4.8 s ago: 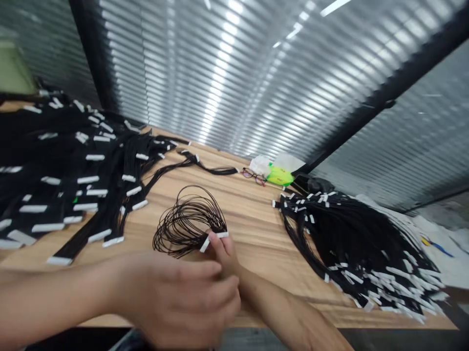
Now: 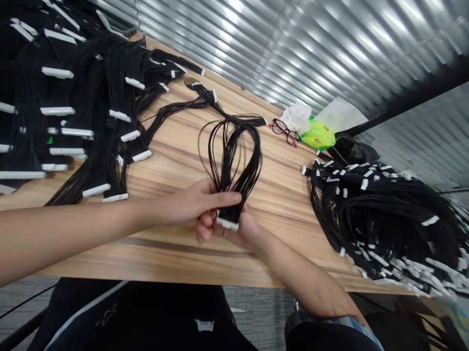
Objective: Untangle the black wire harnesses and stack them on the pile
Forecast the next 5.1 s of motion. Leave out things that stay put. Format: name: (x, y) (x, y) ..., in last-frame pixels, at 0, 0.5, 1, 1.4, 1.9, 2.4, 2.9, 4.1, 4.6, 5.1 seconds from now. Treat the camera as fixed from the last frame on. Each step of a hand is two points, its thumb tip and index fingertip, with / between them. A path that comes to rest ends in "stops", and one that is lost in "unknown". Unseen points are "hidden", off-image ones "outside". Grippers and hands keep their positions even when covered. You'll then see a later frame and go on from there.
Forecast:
black wire harness with white connectors: (233, 171) (230, 153) (231, 160) (207, 155) (210, 167) (241, 161) (236, 167) (256, 155) (253, 157) (239, 165)
left hand: (250, 197)/(234, 208) (236, 171)/(224, 168) (243, 194)/(234, 195) (237, 167)/(244, 191) (249, 194)/(242, 200) (226, 168)/(213, 166) (208, 182)/(218, 193) (212, 239)/(190, 231) (217, 188)/(228, 193) (217, 193)/(220, 197)
right hand: (225, 192)/(214, 223) (213, 186)/(212, 188) (207, 200)/(208, 209) (214, 192)/(206, 210) (222, 196)/(221, 219) (243, 193)/(235, 216) (239, 198)/(225, 219) (260, 178)/(247, 192) (247, 201)/(230, 211) (242, 201)/(228, 213)

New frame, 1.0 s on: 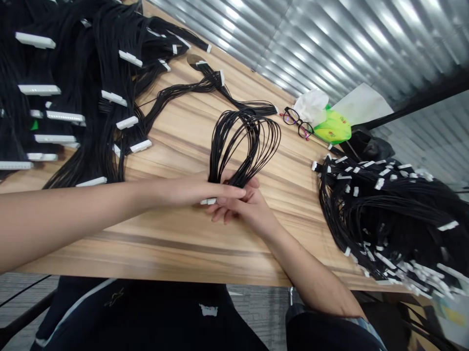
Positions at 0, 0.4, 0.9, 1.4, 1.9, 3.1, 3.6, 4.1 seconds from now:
black wire harness with white connectors: (240, 153) (213, 147) (216, 160) (252, 154) (245, 161) (270, 148) (266, 151) (249, 160)
left hand: (254, 193)/(241, 192) (248, 162)/(252, 188) (262, 194)/(251, 198) (235, 162)/(220, 159) (215, 177)/(224, 190) (218, 241)/(193, 230) (224, 184)/(236, 190) (225, 190)/(227, 194)
right hand: (212, 197)/(212, 206) (220, 189)/(211, 206) (230, 194)/(227, 217) (252, 191)/(242, 215) (248, 196)/(231, 217) (272, 174)/(256, 189) (256, 199)/(236, 208) (251, 199)/(234, 210)

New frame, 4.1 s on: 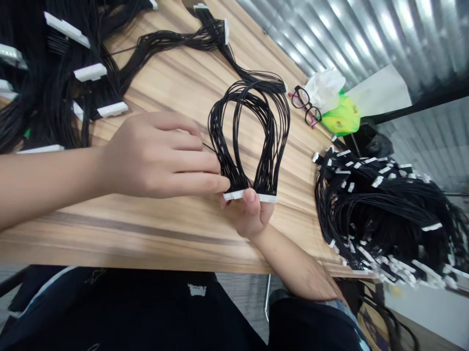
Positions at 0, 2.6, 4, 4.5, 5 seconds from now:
black wire harness with white connectors: (249, 141) (243, 142) (249, 139) (240, 143) (237, 145)
left hand: (215, 177)/(218, 181) (185, 172)/(219, 193) (214, 177)/(223, 181) (190, 169)/(224, 185) (202, 180)/(224, 186)
right hand: (246, 189)/(225, 200) (218, 199)/(211, 194) unknown

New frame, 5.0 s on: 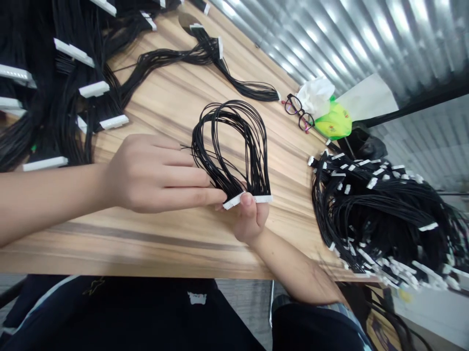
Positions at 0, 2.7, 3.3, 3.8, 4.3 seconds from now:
left hand: (199, 187)/(221, 192) (186, 176)/(224, 191) (189, 182)/(217, 194) (218, 191)/(219, 177) (210, 241)/(181, 229)

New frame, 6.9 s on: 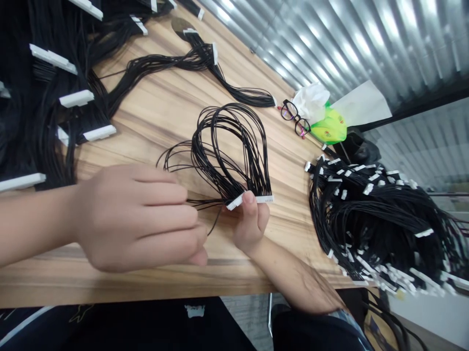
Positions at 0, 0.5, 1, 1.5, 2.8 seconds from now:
black wire harness with white connectors: (229, 158) (217, 166) (211, 173) (210, 172) (222, 166)
left hand: (199, 247)/(200, 219) (211, 175)/(204, 171) (203, 169)/(200, 175) (204, 163)/(208, 168) (214, 195)/(204, 194)
right hand: (243, 195)/(226, 206) (228, 200)/(210, 201) (223, 204)/(205, 204) (220, 206)/(215, 223) (236, 193)/(219, 213)

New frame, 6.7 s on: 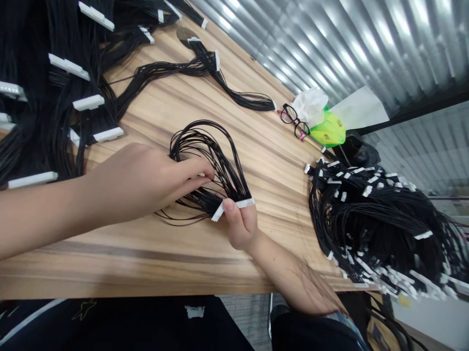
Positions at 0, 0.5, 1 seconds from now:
left hand: (204, 176)/(198, 175) (210, 180)/(213, 184) (205, 183)/(211, 178)

